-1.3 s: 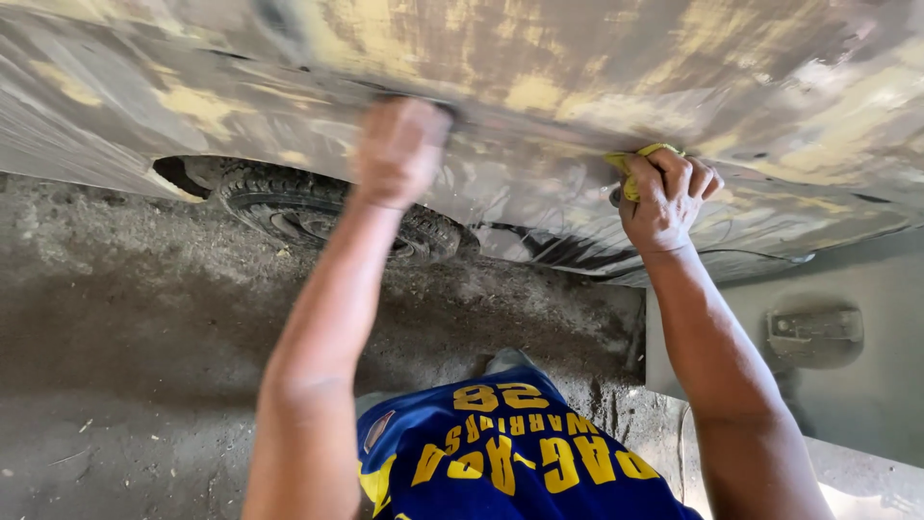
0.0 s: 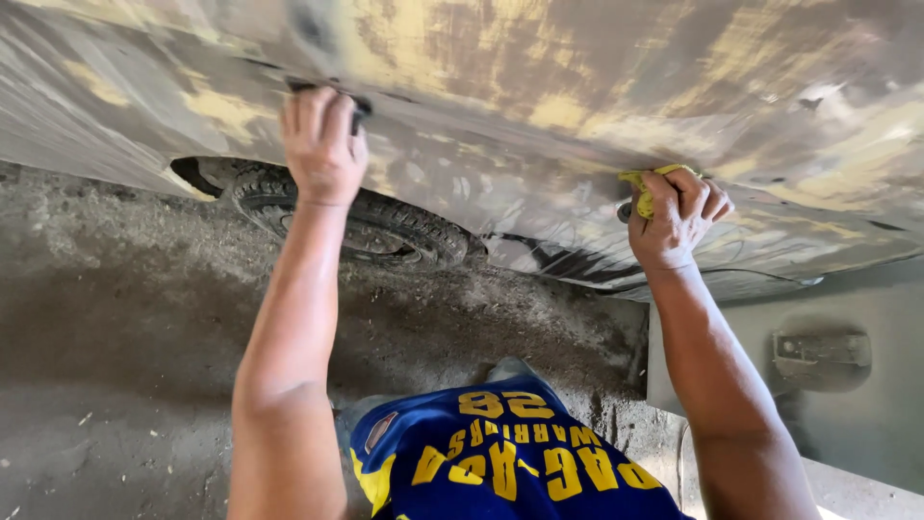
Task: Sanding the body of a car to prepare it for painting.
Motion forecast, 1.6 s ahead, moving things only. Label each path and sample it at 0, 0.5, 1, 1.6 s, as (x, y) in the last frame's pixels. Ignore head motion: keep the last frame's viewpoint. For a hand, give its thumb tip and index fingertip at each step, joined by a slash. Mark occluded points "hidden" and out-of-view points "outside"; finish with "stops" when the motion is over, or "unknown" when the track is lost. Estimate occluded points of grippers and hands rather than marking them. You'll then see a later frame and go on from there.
dark sandpaper piece: (335, 95) (500, 133) (278, 161) (566, 155)
yellow sponge cloth: (650, 185) (645, 184) (310, 77) (667, 189)
left hand: (379, 105)/(369, 108) (520, 143)/(515, 148) (283, 159)/(276, 153) (578, 175)/(576, 173)
right hand: (641, 189)/(645, 175) (632, 182)/(641, 169) (326, 112)/(305, 98) (650, 189)/(656, 181)

